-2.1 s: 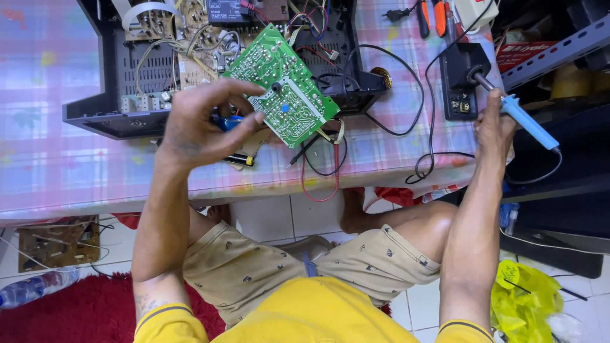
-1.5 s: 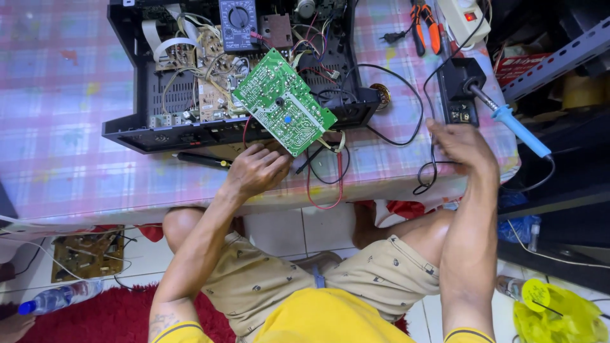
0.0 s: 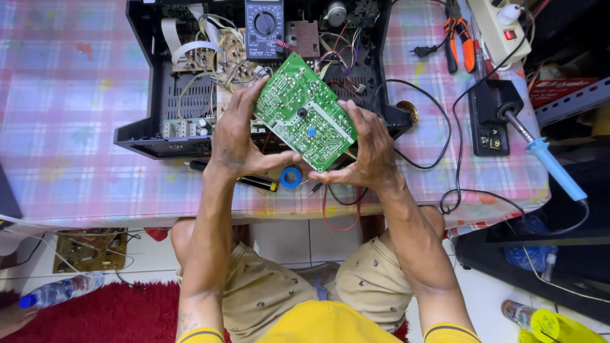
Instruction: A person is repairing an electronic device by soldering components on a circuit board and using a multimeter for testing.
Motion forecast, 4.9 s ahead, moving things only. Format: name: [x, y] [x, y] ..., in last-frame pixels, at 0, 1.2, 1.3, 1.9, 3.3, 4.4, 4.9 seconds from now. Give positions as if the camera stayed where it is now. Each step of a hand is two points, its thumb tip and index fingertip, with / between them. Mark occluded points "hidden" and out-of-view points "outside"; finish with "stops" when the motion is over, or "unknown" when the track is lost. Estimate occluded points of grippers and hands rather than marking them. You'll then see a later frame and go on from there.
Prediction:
green and tan circuit board: [305, 111] [307, 113] [308, 112] [308, 107] [325, 92] [337, 94] [335, 96]
left hand: [300, 152]/[263, 76] [306, 160]/[269, 81] [305, 158]/[269, 80] [311, 150]/[265, 75] [294, 107]/[267, 62] [323, 131]/[286, 62] [327, 129]/[282, 68]
right hand: [308, 173]/[349, 103] [308, 173]/[341, 128] [308, 172]/[337, 131] [314, 161]/[331, 115] [365, 115]/[388, 85] [387, 105]/[391, 91] [380, 108]/[388, 94]

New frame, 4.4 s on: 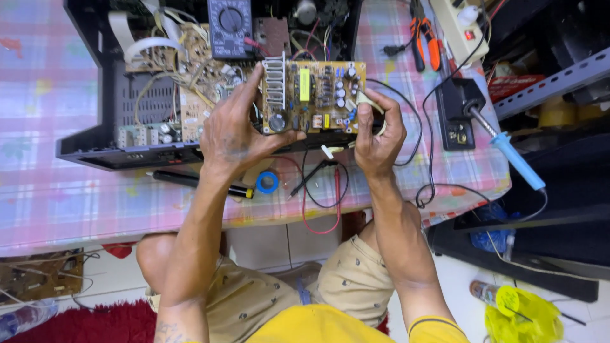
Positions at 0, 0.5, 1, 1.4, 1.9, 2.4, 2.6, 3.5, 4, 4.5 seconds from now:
left hand: [301, 136]/[257, 63] [304, 133]/[253, 70] [288, 120]/[248, 76] [303, 131]/[250, 74] [302, 131]/[255, 71] [303, 134]/[255, 70] [302, 134]/[256, 69] [299, 128]/[253, 68] [294, 125]/[256, 65] [295, 126]/[255, 63]
right hand: [366, 107]/[369, 93] [359, 111]/[366, 95] [352, 117]/[363, 95] [354, 116]/[366, 98] [347, 118]/[367, 102] [357, 117]/[367, 107] [360, 114]/[366, 107] [357, 115]/[367, 109] [354, 117]/[366, 109] [352, 113]/[364, 107]

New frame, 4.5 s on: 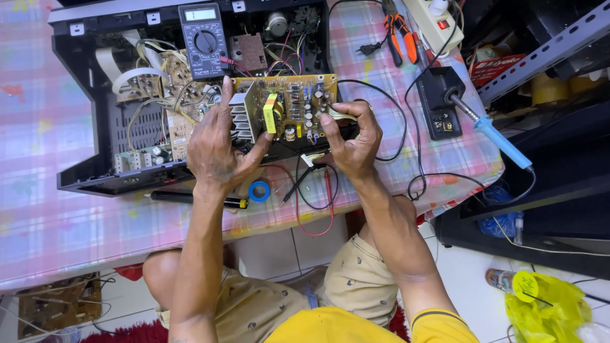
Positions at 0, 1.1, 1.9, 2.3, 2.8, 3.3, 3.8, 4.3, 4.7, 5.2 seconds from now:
left hand: [271, 133]/[224, 79] [205, 155]/[208, 127] [335, 219]/[338, 215] [235, 105]/[232, 112] [259, 139]/[226, 70] [253, 136]/[213, 74] [254, 135]/[218, 78] [250, 131]/[215, 81] [253, 136]/[209, 77] [257, 149]/[216, 83]
right hand: [324, 114]/[335, 108] [328, 117]/[336, 112] [326, 116]/[339, 110] [325, 120]/[333, 116] [324, 118]/[331, 111] [322, 121]/[328, 107] [316, 117]/[325, 101] [319, 112]/[326, 98] [314, 118]/[323, 103] [314, 123]/[341, 110]

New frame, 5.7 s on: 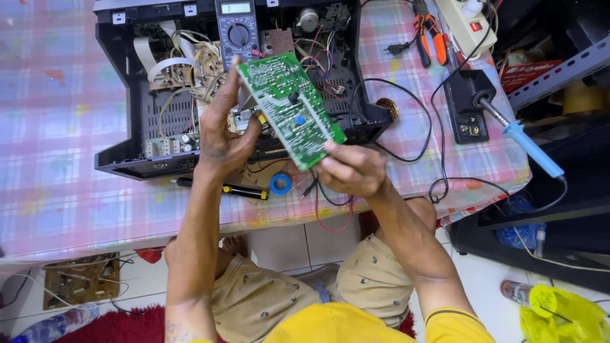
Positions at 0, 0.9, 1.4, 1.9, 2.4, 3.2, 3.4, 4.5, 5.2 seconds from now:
green and tan circuit board: [291, 109] [329, 137] [342, 135] [341, 133] [341, 137] [332, 144] stops
red multimeter probe: [349, 182] [349, 182] [349, 182] hidden hidden hidden hidden [396, 173] [409, 177]
black multimeter probe: [311, 187] hidden hidden hidden hidden hidden hidden [309, 208] [263, 217]
left hand: [254, 111]/[232, 70] [321, 189]/[292, 180] [337, 195]/[337, 188] [356, 199]/[358, 180] [342, 203]/[332, 180] [336, 204]/[328, 179] [337, 207]/[333, 188] [304, 219]/[305, 202] [266, 223]/[250, 219]
right hand: [322, 168]/[325, 163] [374, 113]/[376, 108] [373, 103]/[380, 76] [367, 109]/[371, 77] [369, 106]/[368, 84] [357, 119]/[356, 94] [374, 121]/[377, 109] [397, 196]/[395, 190] [389, 199]/[386, 194]

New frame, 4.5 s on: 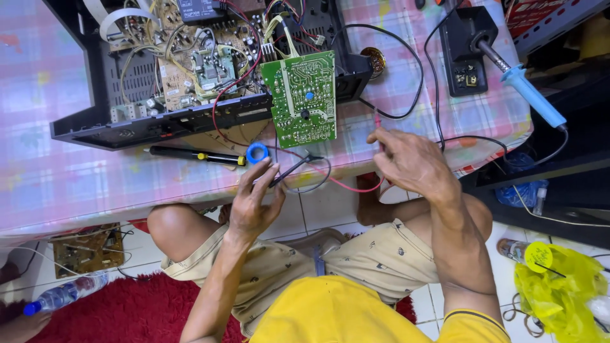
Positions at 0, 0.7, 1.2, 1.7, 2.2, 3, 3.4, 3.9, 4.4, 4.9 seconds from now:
red multimeter probe: [378, 131] [385, 136] [402, 118] [364, 87] [347, 116] [299, 143] [295, 135] [324, 109] [344, 119] [307, 144]
black multimeter probe: [287, 172] [237, 184] [207, 138] [174, 137] [230, 175] [287, 172] [286, 163] [258, 130] [206, 136] [284, 173]
left hand: [278, 184]/[277, 165] [237, 189]/[218, 186] [201, 143]/[191, 147] [176, 121]/[118, 129] [241, 183]/[218, 171] [276, 174]/[295, 153] [271, 166]/[298, 148] [245, 155]/[269, 141] [229, 153]/[219, 117] [313, 164]/[323, 126]
right hand: [377, 156]/[376, 149] [364, 158]/[362, 153] [361, 127]/[360, 125] [361, 138]/[360, 116] [336, 161]/[339, 149] [292, 195]/[283, 184] [288, 185]/[281, 183] [337, 155]/[330, 140] [357, 146]/[361, 130] [310, 174]/[306, 161]

